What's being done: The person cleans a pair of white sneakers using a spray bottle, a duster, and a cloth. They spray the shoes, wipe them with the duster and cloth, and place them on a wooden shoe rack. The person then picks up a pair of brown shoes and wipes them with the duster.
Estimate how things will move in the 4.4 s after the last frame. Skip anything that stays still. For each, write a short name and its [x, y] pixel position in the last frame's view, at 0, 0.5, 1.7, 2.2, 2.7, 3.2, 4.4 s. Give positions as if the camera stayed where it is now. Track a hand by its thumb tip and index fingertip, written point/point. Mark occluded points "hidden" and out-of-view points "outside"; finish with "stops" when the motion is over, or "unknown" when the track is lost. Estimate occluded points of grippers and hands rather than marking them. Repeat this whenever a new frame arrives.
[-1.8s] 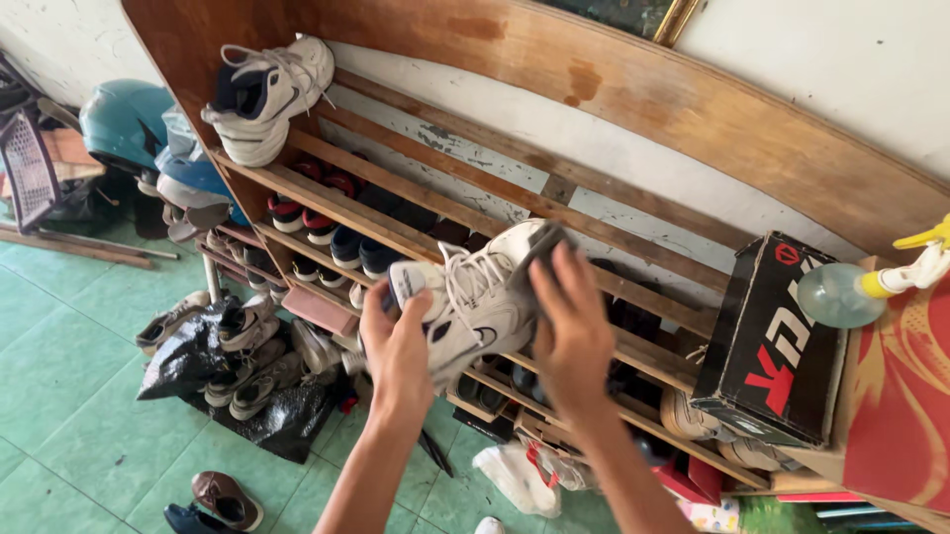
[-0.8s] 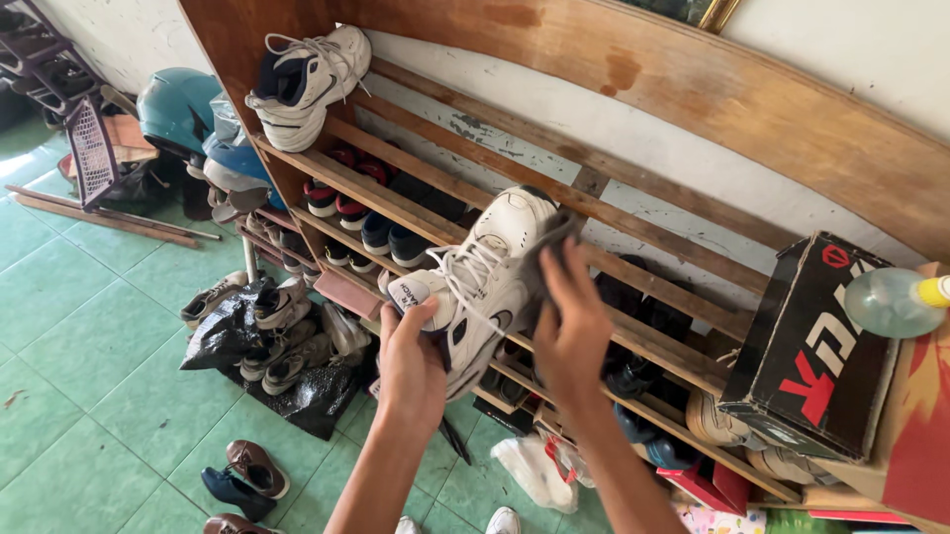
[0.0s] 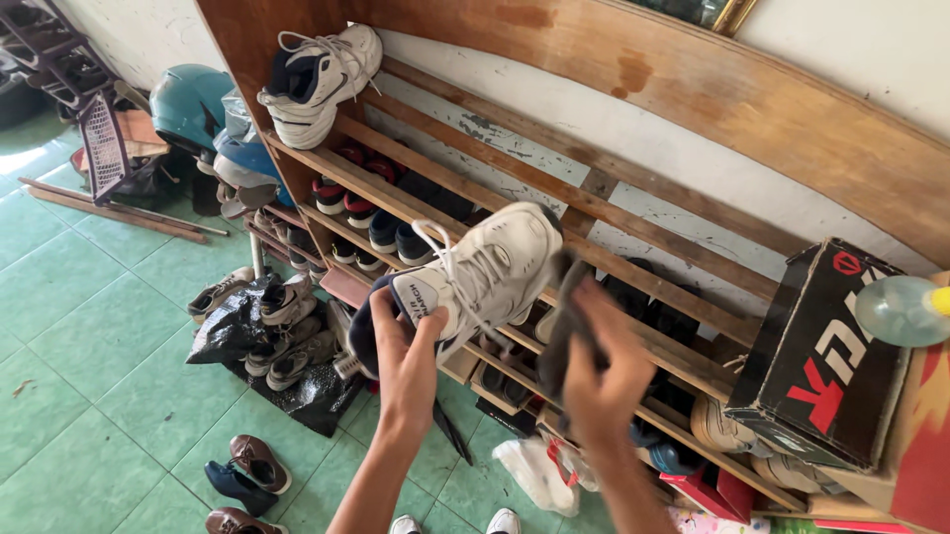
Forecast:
white sneaker with navy lining: [463, 285] [448, 302] [464, 271] [461, 268] [471, 257] [471, 254] [450, 298]
dark gray cloth: [564, 319] [533, 323] [503, 331] [485, 336] [483, 354] [517, 341] [560, 240]
left hand: [437, 310]/[414, 285] [437, 316]/[415, 287] [427, 303]/[408, 283] [407, 307]/[398, 276] [417, 299]/[402, 267] [418, 299]/[405, 268] [450, 320]/[437, 287]
right hand: [580, 330]/[576, 292] [552, 333]/[533, 290] [521, 360]/[501, 324] [514, 368]/[484, 334] [519, 381]/[486, 340] [551, 360]/[525, 307] [569, 280]/[550, 248]

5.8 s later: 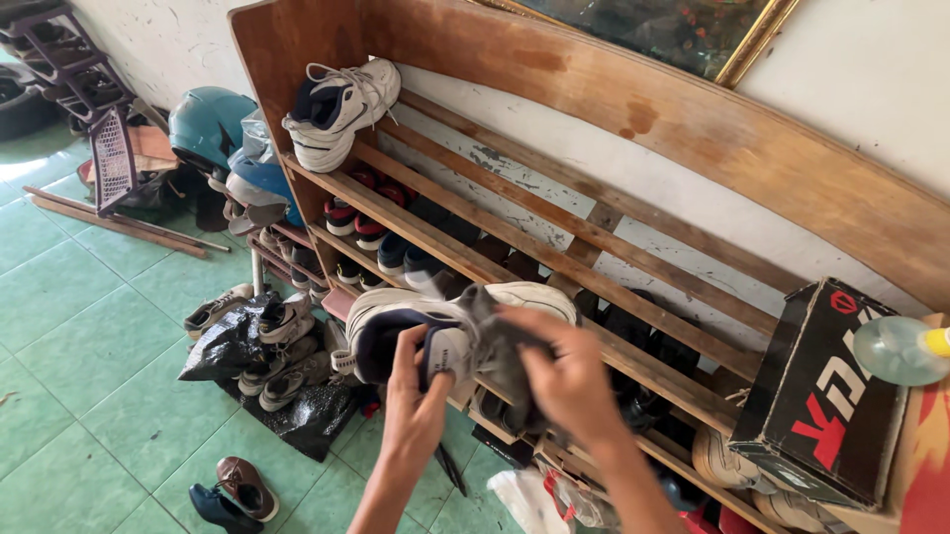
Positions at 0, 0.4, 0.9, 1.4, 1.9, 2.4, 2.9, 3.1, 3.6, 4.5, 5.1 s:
white sneaker with navy lining: [445, 334] [449, 340] [459, 364] [486, 329] [523, 333] [596, 317] [575, 311] [547, 310] [503, 309] [500, 308] [584, 322]
dark gray cloth: [505, 349] [547, 348] [592, 362] [632, 388] [708, 392] [860, 407] stops
spray bottle with yellow trigger: [905, 349] [905, 349] [905, 349] [905, 349] [905, 349] [905, 349] [880, 319] [802, 327] [668, 366] [686, 394] [897, 337]
left hand: [447, 371]/[432, 330] [439, 367]/[428, 328] [422, 369]/[417, 358] [447, 326]/[451, 298] [490, 303]/[495, 302] [574, 306]/[572, 283] [551, 285]/[560, 262] [524, 282]/[535, 257] [488, 284]/[497, 259] [483, 283]/[486, 258] [558, 291]/[569, 262]
right hand: [523, 345]/[500, 312] [562, 330]/[560, 297] [604, 347]/[583, 341] [645, 374]/[610, 362] [685, 379]/[662, 352] [830, 373]/[916, 367] [910, 279]/[913, 279] [788, 274]/[785, 254] [604, 379]/[597, 361] [618, 388]/[615, 375] [903, 287]/[935, 287]

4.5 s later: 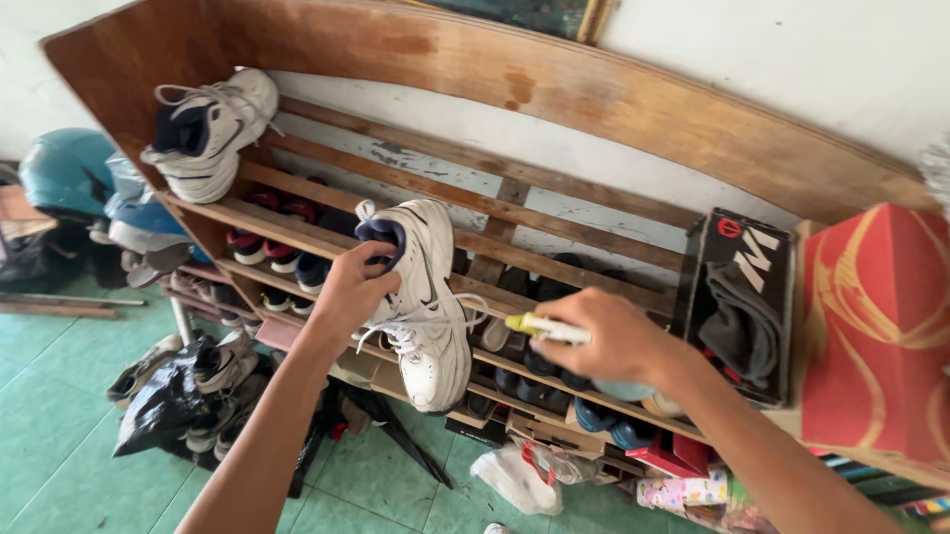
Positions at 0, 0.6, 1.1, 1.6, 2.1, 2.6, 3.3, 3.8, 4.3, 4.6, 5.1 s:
white sneaker with navy lining: [422, 301] [503, 295] [509, 301] [515, 332] [490, 347] [452, 301] [395, 311] [395, 325] [392, 317] [382, 312] [384, 302]
dark gray cloth: [738, 323] [738, 323] [738, 323] [592, 224] [533, 344] [482, 338] [519, 350] [472, 369] [457, 296] [453, 360] [452, 370]
spray bottle with yellow trigger: [586, 349] [775, 240] [787, 245] stops
left hand: [397, 281]/[396, 254] [469, 272]/[476, 239] [476, 280]/[483, 250] [484, 313]/[497, 277] [451, 313]/[462, 278] [442, 304]/[438, 273] [366, 304]/[355, 278] [360, 318]/[349, 301] [369, 335]/[366, 294] [357, 330]/[349, 289] [361, 321]/[356, 284]
right hand: [540, 353]/[537, 340] [777, 191]/[804, 185] [701, 295]/[780, 266] [589, 253]/[582, 211] [553, 380]/[517, 342] [518, 379]/[477, 334] [555, 377]/[510, 345] [518, 383]/[481, 366] [490, 288]/[460, 260] [515, 375]/[459, 357] [512, 381]/[462, 376]

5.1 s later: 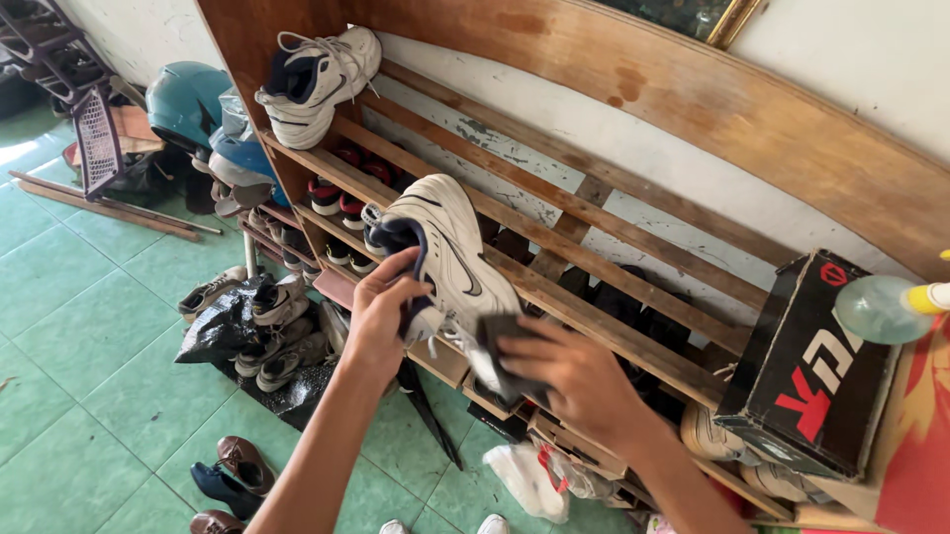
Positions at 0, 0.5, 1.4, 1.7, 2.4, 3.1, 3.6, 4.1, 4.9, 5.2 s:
white sneaker with navy lining: [448, 274] [458, 286] [464, 294] [468, 293] [462, 280] [440, 259] [441, 248] [432, 236] [414, 238] [436, 270]
dark gray cloth: [508, 353] [570, 360] [548, 357] [562, 307] [503, 271] [474, 217] [504, 250] [482, 307] [475, 297] [494, 299]
left hand: [424, 287]/[426, 251] [429, 289]/[432, 248] [442, 292]/[447, 252] [446, 308]/[449, 263] [457, 318]/[459, 244] [447, 321]/[451, 259] [450, 336]/[460, 270] [441, 304]/[420, 229] [372, 251]/[347, 190] [387, 255]/[387, 248]
right hand: [557, 383]/[508, 365] [612, 379]/[569, 355] [590, 395]/[541, 362] [588, 312]/[550, 280] [533, 284]/[494, 244] [515, 252]/[463, 207] [541, 273]/[487, 236] [519, 315]/[476, 286] [498, 362]/[470, 332] [508, 356]/[487, 336]

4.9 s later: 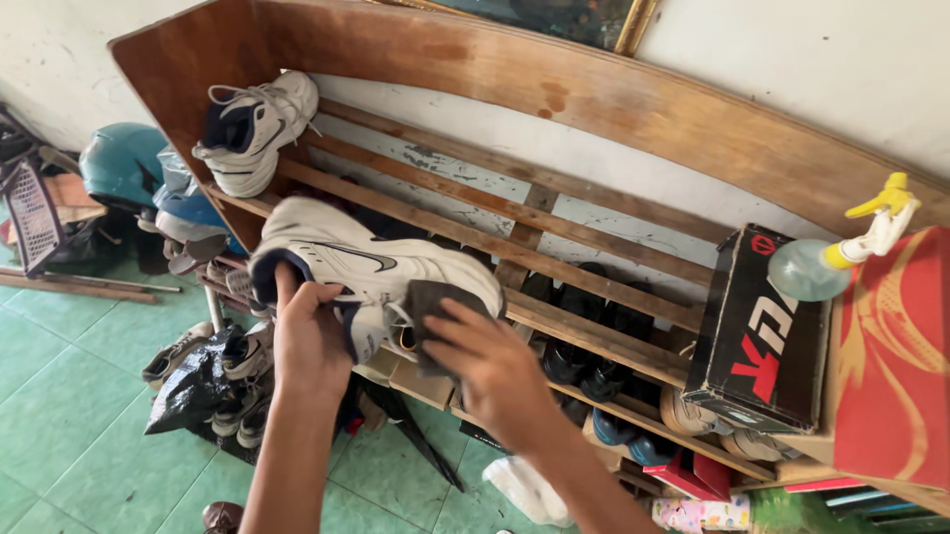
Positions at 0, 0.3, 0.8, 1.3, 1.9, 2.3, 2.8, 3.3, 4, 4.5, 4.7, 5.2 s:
white sneaker with navy lining: [371, 270] [400, 296] [429, 290] [508, 301] [440, 318] [320, 350] [253, 330] [314, 241] [327, 147] [322, 140] [338, 154] [338, 154]
dark gray cloth: [438, 319] [455, 318] [576, 294] [753, 340] [784, 347] stops
left hand: [330, 291]/[296, 235] [348, 291]/[348, 284] [375, 291]/[383, 272] [474, 297]/[463, 243] [415, 308]/[404, 270] [199, 361]/[219, 341] [174, 349]/[206, 340] [122, 243]/[155, 216] [192, 173]/[209, 168] [151, 199]/[167, 189] [101, 222]/[115, 209] outside
right hand: [472, 377]/[440, 353] [482, 368]/[458, 353] [603, 335]/[574, 306] [774, 358]/[782, 325] [619, 335]/[623, 312] [291, 468]/[344, 399] [225, 406]/[272, 386] [353, 225]/[359, 214] [329, 172]/[359, 145] [319, 168]/[335, 160] [312, 174]/[338, 198] [142, 306]/[152, 319]

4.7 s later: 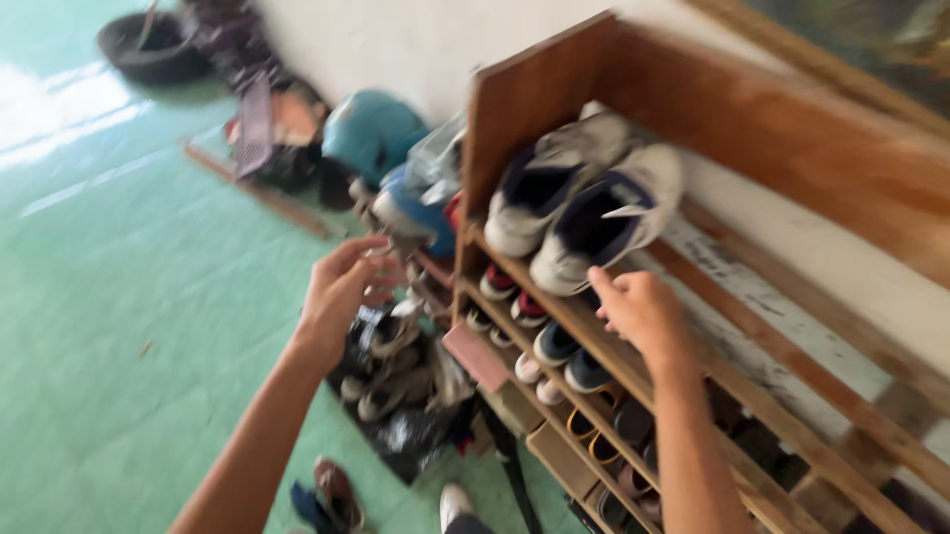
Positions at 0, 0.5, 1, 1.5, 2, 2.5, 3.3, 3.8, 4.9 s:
brown leather lace-up shoe: [337, 492] [337, 492] [337, 492] [337, 492] [337, 492] outside outside outside outside
left hand: [375, 263]/[387, 244] outside/[154, 525] outside outside outside outside outside outside outside
right hand: [589, 276]/[598, 306] [389, 394]/[383, 395] outside outside outside outside outside outside outside

